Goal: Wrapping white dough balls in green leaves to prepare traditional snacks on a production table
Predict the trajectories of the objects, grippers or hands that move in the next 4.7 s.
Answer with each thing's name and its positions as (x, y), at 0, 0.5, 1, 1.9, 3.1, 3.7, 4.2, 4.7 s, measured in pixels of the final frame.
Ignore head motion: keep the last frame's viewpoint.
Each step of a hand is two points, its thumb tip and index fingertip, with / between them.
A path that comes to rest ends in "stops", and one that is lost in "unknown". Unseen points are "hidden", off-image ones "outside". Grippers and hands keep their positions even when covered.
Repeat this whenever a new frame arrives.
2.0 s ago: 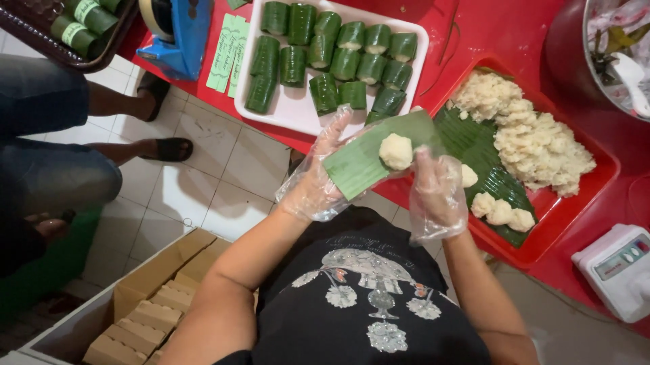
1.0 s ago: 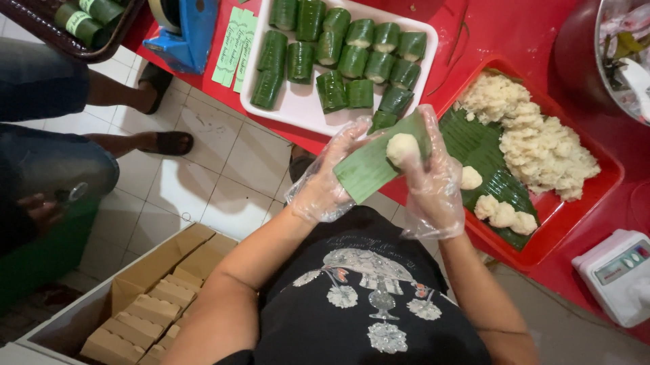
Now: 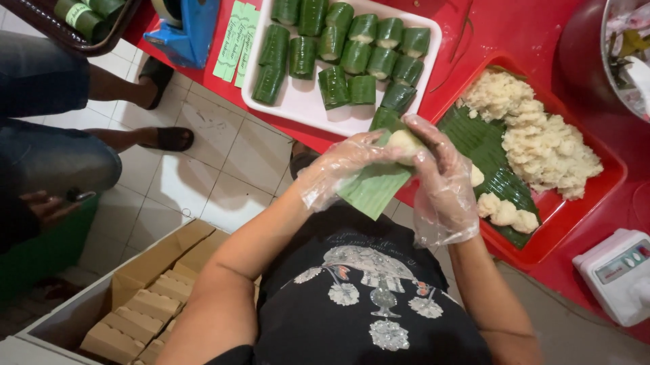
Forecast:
green banana leaf wrapper: (378, 180) (371, 172) (371, 160) (389, 143) (371, 133) (368, 139) (365, 140) (310, 132)
white dough ball: (404, 144) (394, 140) (381, 143) (388, 132) hidden hidden hidden (322, 130)
left hand: (405, 154)/(387, 133) (416, 147)/(407, 120) (408, 152)/(409, 125) (364, 128)/(389, 123) (371, 140)/(364, 149) (377, 130)/(378, 128) (377, 151)/(368, 132) (324, 155)/(309, 113)
right hand: (402, 153)/(405, 124) (391, 154)/(411, 109) (399, 151)/(386, 137) (388, 157)/(389, 123) (382, 159)/(381, 133) (385, 149)/(393, 130) (358, 150)/(370, 112) (345, 144)/(343, 107)

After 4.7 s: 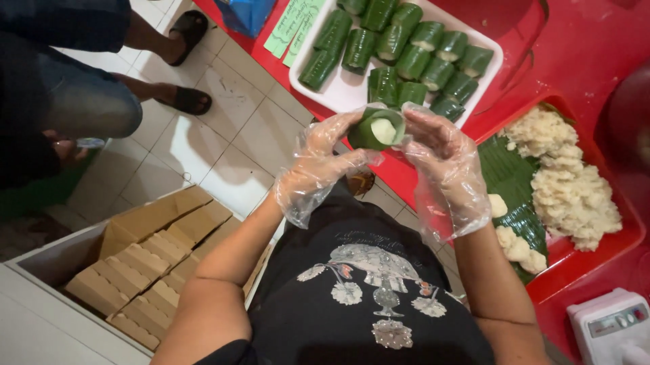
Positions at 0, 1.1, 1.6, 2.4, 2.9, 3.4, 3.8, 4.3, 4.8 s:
green banana leaf wrapper: (370, 130) (404, 126) (408, 137) (378, 103) (385, 109) (383, 116) (352, 87) (350, 84) (348, 75)
thin green leaf strip: hidden (445, 136) hidden hidden (543, 96) stops
left hand: (382, 156)/(375, 110) (436, 150)/(424, 116) (446, 160)/(433, 126) (380, 102)/(378, 90) (392, 104)/(379, 91) (384, 117)/(375, 106) (365, 91)/(346, 72) (354, 83)/(343, 78) (345, 96)/(354, 67)
right hand: (400, 149)/(407, 111) (433, 129)/(444, 127) (440, 135)/(452, 132) (546, 71)/(546, 84) (444, 103)/(431, 101) (402, 84)/(407, 84) (606, 59)/(566, 76) (573, 124)/(570, 125) (543, 119)/(571, 94)

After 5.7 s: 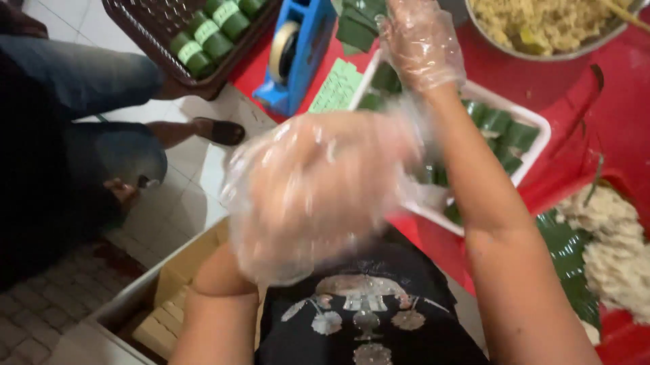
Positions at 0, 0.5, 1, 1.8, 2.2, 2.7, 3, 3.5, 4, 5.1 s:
green banana leaf wrapper: hidden hidden hidden hidden (368, 12) (390, 87) (466, 166) (529, 242) (522, 259) (514, 271)
white dough ball: (542, 283) (542, 283) (542, 283) (542, 283) (542, 283) (542, 283) (542, 283) (542, 283) (539, 277) (594, 307)
left hand: (338, 184)/(377, 113) (335, 96)/(340, 62) (334, 96)/(346, 76) (369, 121)/(378, 114) (360, 110)/(366, 104) (347, 123)/(390, 112) (396, 153)/(456, 152) (508, 255)/(515, 222) (507, 261)/(488, 242) (503, 271)/(488, 252)
right hand: (388, 25)/(388, 1) (370, 7)/outside outside (370, 15)/(370, 15) (357, 9)/(379, 25) (455, 52)/(461, 36) (531, 155)/(550, 147) (599, 304)/(613, 281) (523, 282)/(538, 269) (564, 297)/(601, 280)

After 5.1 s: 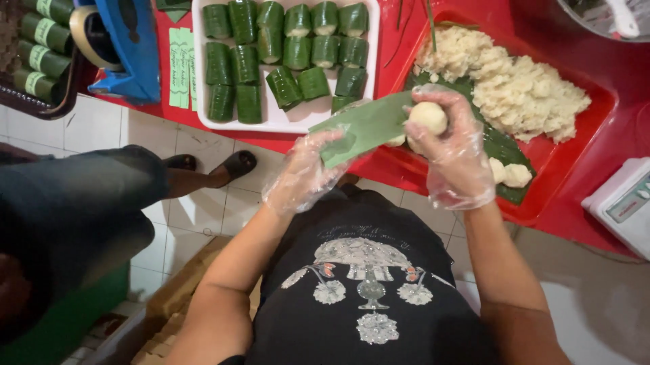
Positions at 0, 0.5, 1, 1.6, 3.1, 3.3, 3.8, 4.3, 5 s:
green banana leaf wrapper: (364, 128) (337, 150) (333, 148) (336, 144) (325, 157) (336, 155) (334, 158) (332, 156) (344, 132)
white dough ball: (428, 119) (365, 127) (361, 125) (370, 123) (354, 122) (365, 136) (357, 139) (347, 140) (355, 115)
left hand: (344, 129)/(341, 124) (282, 101)/(355, 105) (295, 93)/(353, 110) (350, 153)/(349, 116) (291, 95)/(350, 98) (300, 90)/(359, 99) (307, 96)/(360, 105) (300, 94)/(355, 98) (286, 100)/(345, 92)
right hand: (404, 125)/(427, 92) (345, 141)/(362, 100) (349, 143)/(364, 103) (352, 135)/(370, 104) (344, 139)/(356, 108) (371, 111)/(372, 98) (374, 153)/(372, 103) (377, 136)/(358, 100) (348, 133)/(374, 91)

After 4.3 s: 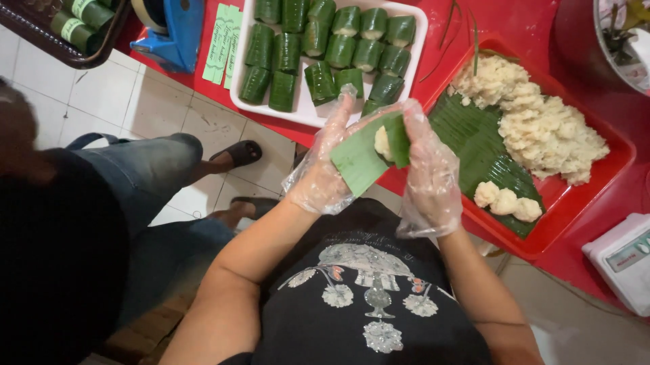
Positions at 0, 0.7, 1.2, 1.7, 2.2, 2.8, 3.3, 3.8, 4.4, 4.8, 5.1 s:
green banana leaf wrapper: (368, 154) (384, 133) (403, 96) (419, 88) (391, 78) (392, 86) (401, 117) (408, 121) (404, 112) (394, 107) (382, 109)
white dough ball: (385, 142) (398, 118) (399, 84) (412, 66) hidden hidden hidden hidden hidden hidden hidden
left hand: (350, 87)/(402, 102) (337, 91)/(393, 95) (356, 94)/(390, 79) (380, 94)/(397, 90) (398, 97)/(389, 97) (424, 93)/(390, 82) (390, 105)/(388, 102) (393, 112)/(396, 111) (415, 144)/(402, 98) (416, 136)/(398, 95) (395, 136)/(384, 92)
right hand: (416, 142)/(405, 105) (388, 134)/(422, 98) (384, 103)/(422, 78) (397, 90)/(441, 71) (402, 104)/(410, 87) (392, 122)/(421, 76) (403, 117)/(411, 79) (412, 115)/(411, 91) (402, 120)/(421, 86) (432, 109)/(436, 88) (410, 131)/(415, 117)

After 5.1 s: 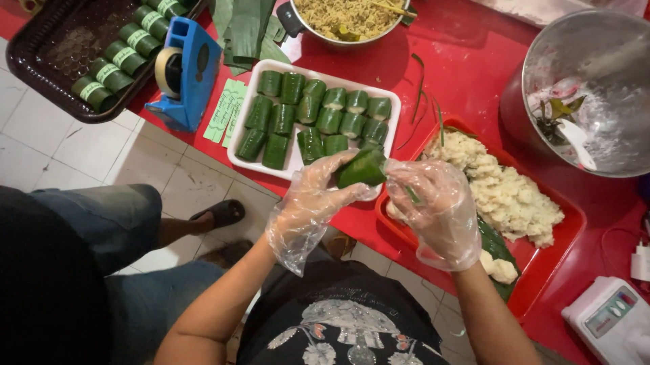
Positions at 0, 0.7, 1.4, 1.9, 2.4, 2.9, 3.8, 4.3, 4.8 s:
green banana leaf wrapper: (362, 167) (354, 176) (330, 169) (277, 149) (288, 154) stops
white dough ball: (416, 215) (416, 215) (416, 215) (416, 215) (416, 215) (416, 215) (420, 214) (418, 218) (432, 208)
thin green leaf strip: (408, 190) (418, 147) (425, 111) stops
left hand: (374, 191)/(363, 155) (366, 194)/(356, 166) (322, 167)/(321, 156) (279, 150)/(272, 141) (288, 148)/(279, 155) (297, 156)/(285, 158) (352, 176)/(347, 171) (351, 172)/(349, 169) (253, 56)/(242, 46)
right hand: (386, 188)/(390, 176) (387, 170)/(391, 169) (446, 99)/(467, 78) (346, 147)/(346, 134) (325, 163)/(325, 154) (332, 167)/(333, 159) (405, 224)/(423, 198) (408, 223)/(421, 203) (421, 209)/(430, 199)

